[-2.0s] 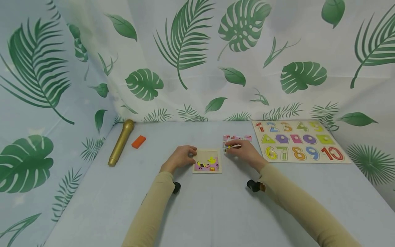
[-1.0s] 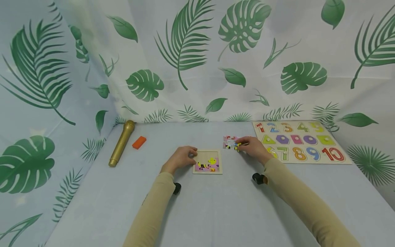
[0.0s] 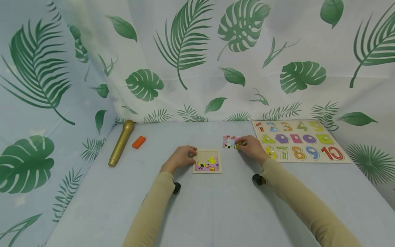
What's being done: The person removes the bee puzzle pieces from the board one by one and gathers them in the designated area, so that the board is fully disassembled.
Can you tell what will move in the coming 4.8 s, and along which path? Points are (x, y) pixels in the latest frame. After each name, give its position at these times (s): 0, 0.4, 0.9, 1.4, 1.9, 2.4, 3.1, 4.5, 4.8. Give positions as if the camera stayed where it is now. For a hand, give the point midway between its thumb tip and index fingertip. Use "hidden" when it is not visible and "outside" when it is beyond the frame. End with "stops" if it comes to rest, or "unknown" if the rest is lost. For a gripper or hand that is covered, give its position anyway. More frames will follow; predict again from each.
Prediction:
bee puzzle piece with yellow face: (212, 161) (212, 161) (212, 161) (211, 161) (212, 160) (211, 160) (211, 160) (235, 147) (247, 146)
right hand: (242, 146) (242, 145) (224, 153) (218, 160) (218, 160) (217, 160) (217, 160) (240, 147) (252, 146)

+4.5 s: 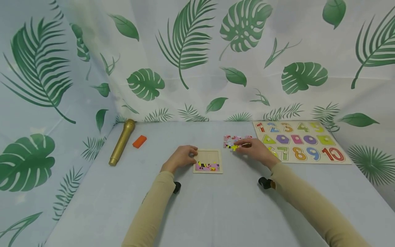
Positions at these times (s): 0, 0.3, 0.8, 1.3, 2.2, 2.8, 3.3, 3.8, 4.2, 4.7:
bee puzzle piece with yellow face: (236, 147) (247, 147) stops
right hand: (241, 148) (253, 147) (254, 147) (255, 148) (256, 148) (222, 157) (207, 164) (204, 166) stops

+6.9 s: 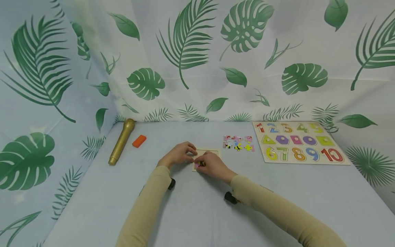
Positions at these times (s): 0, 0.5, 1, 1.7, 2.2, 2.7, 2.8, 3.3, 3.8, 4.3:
pink corner puzzle piece with striped bee tail: (198, 165) (201, 163) (229, 152) stops
right hand: (202, 166) (207, 163) (233, 153) (232, 154) (232, 153) (221, 155) (218, 158) (211, 166) stops

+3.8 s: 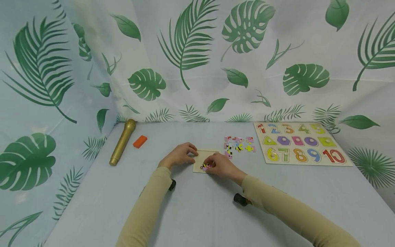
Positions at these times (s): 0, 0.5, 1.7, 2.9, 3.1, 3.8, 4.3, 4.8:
pink edge puzzle piece with bee legs: (206, 167) (205, 167) (206, 167) (238, 155) stops
right hand: (211, 167) (212, 167) (212, 167) (245, 156) (245, 155) (245, 156) (245, 156) (240, 155)

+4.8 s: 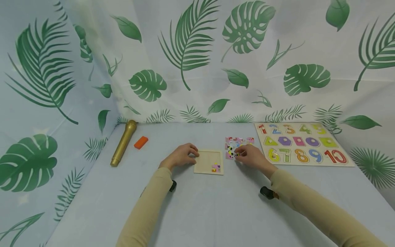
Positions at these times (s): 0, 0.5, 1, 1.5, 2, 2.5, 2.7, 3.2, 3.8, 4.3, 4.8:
right hand: (241, 156) (224, 165) (222, 168) stops

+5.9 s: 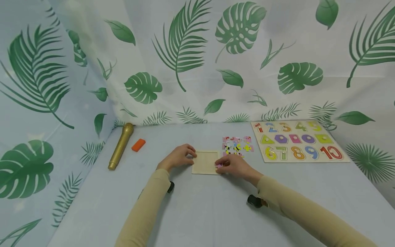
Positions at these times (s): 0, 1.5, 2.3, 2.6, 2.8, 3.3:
pink corner puzzle piece with orange pot: (220, 165) (250, 155) stops
right hand: (222, 167) (252, 156) stops

